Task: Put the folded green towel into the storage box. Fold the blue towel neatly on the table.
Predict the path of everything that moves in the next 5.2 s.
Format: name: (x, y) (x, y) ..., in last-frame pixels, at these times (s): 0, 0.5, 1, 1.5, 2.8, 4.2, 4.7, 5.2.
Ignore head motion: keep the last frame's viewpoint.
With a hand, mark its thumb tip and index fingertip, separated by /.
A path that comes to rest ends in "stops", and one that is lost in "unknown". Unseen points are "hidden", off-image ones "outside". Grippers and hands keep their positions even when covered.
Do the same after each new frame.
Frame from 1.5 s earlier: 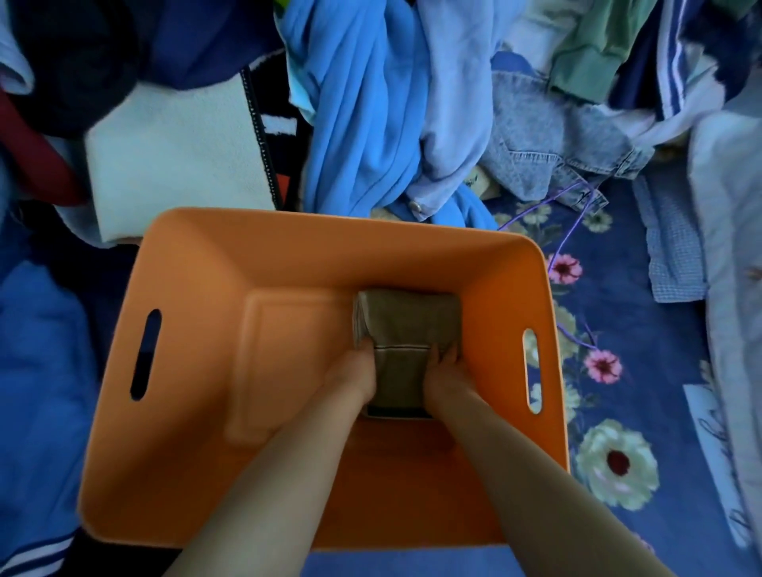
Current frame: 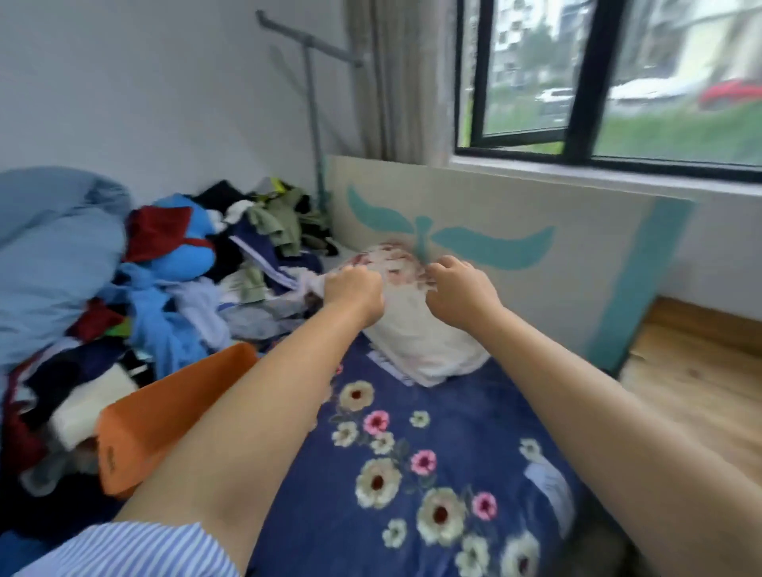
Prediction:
left hand: (374, 288)/(368, 283) outside outside outside outside outside outside outside
right hand: (435, 287)/(428, 267) outside unknown

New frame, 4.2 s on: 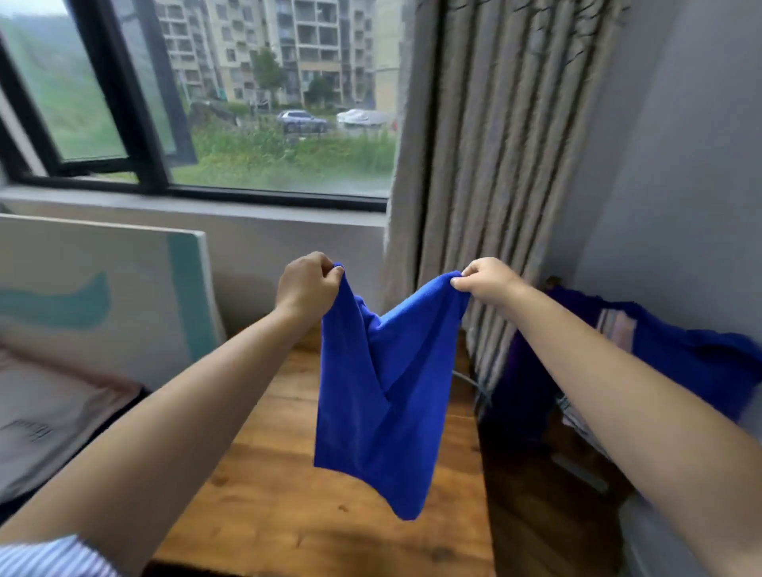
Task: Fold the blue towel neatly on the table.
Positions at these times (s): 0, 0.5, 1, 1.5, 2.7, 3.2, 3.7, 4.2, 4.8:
blue towel: (387, 393) (303, 391) (297, 297) (296, 423) (296, 468) (296, 470) (297, 466) (292, 455) (293, 468)
left hand: (335, 259)/(331, 265) (217, 289)/(218, 301) (218, 263)/(219, 271) (205, 434)/(204, 436) (237, 379)/(243, 380) (243, 392)/(242, 388) (243, 384)/(249, 379) (235, 386)/(241, 378) (251, 377)/(256, 381)
right hand: (453, 285)/(462, 289) (364, 306)/(365, 306) (340, 269)/(340, 269) (335, 467)/(332, 470) (349, 389)/(353, 386) (306, 364)/(309, 371) (301, 384)/(301, 388) (300, 381)/(303, 376) (351, 389)/(350, 393)

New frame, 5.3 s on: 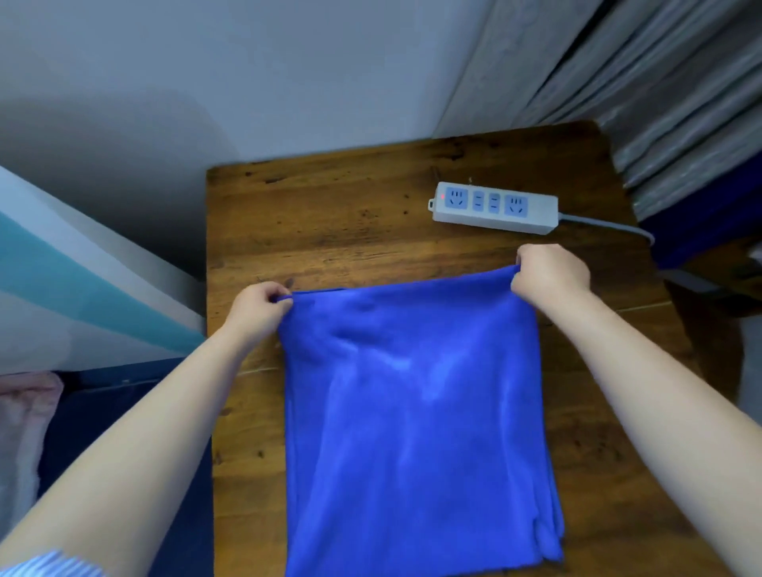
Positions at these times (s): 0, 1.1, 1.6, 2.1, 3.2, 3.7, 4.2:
blue towel: (414, 422) (416, 402) (411, 400) (413, 422) outside (399, 499) (383, 403)
left hand: (288, 300)/(296, 303) (286, 298)/(290, 287) (272, 299)/(280, 296) (258, 303)/(264, 302) unknown
right hand: (527, 273)/(521, 268) (480, 296)/(493, 301) (482, 284)/(487, 279) (498, 286)/(516, 281) unknown

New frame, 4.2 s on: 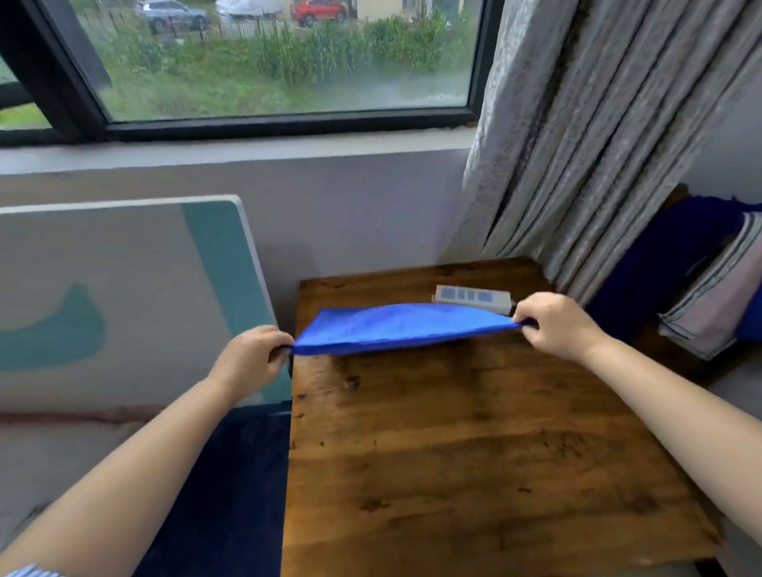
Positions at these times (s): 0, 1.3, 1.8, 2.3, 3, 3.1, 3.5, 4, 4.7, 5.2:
blue towel: (405, 326) (407, 446) (403, 426) (405, 379) (408, 396) (408, 398) (409, 405) stops
left hand: (278, 352)/(287, 351) (326, 403)/(334, 403) (332, 358)/(338, 347) (315, 316)/(318, 312) (313, 414)/(308, 424) (314, 423)/(309, 432) (298, 488)/(315, 467) (298, 506)/(317, 479) (379, 387)/(362, 379) (397, 434)/(372, 433)
right hand: (536, 340)/(524, 334) (474, 388)/(470, 390) (467, 360)/(458, 357) (466, 301)/(464, 303) (504, 403)/(500, 403) (510, 418)/(503, 413) (512, 435)/(507, 428) (508, 437)/(505, 448) (424, 388)/(427, 383) (422, 437)/(425, 422)

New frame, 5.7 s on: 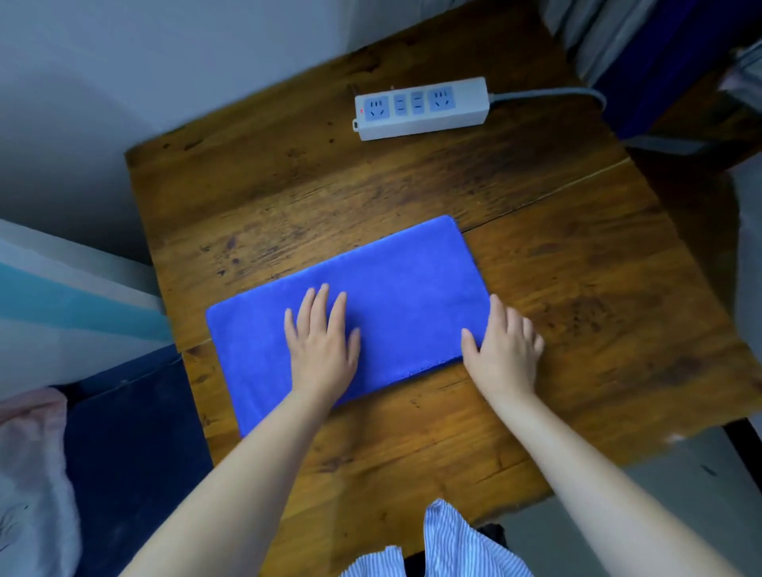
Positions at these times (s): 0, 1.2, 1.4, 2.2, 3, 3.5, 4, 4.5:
blue towel: (357, 319) (387, 295) (376, 305) (357, 320) (362, 317) (373, 316) (361, 325) outside
left hand: (352, 337)/(336, 323) (342, 245)/(361, 245) (299, 289)/(324, 292) (282, 319)/(290, 303) (336, 325)/(306, 284) (289, 314)/(265, 310) (280, 353)/(270, 350) outside
right hand: (468, 330)/(494, 299) (448, 327)/(438, 311) (408, 376)/(396, 373) (393, 331)/(388, 324) (371, 309)/(370, 272) (344, 246)/(331, 227) (342, 259)/(335, 256) outside

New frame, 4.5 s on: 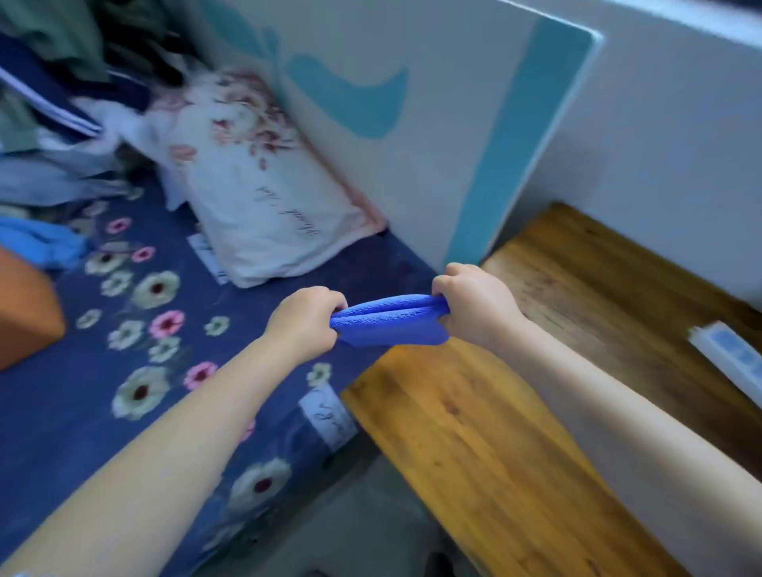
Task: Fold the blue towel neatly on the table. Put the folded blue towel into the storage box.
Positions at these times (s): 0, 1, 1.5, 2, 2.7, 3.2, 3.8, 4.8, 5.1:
blue towel: (391, 321) outside outside outside outside outside outside outside hidden
left hand: (330, 321)/(344, 315) outside outside outside outside outside outside outside outside
right hand: (444, 302)/(431, 290) outside outside outside outside outside outside outside outside

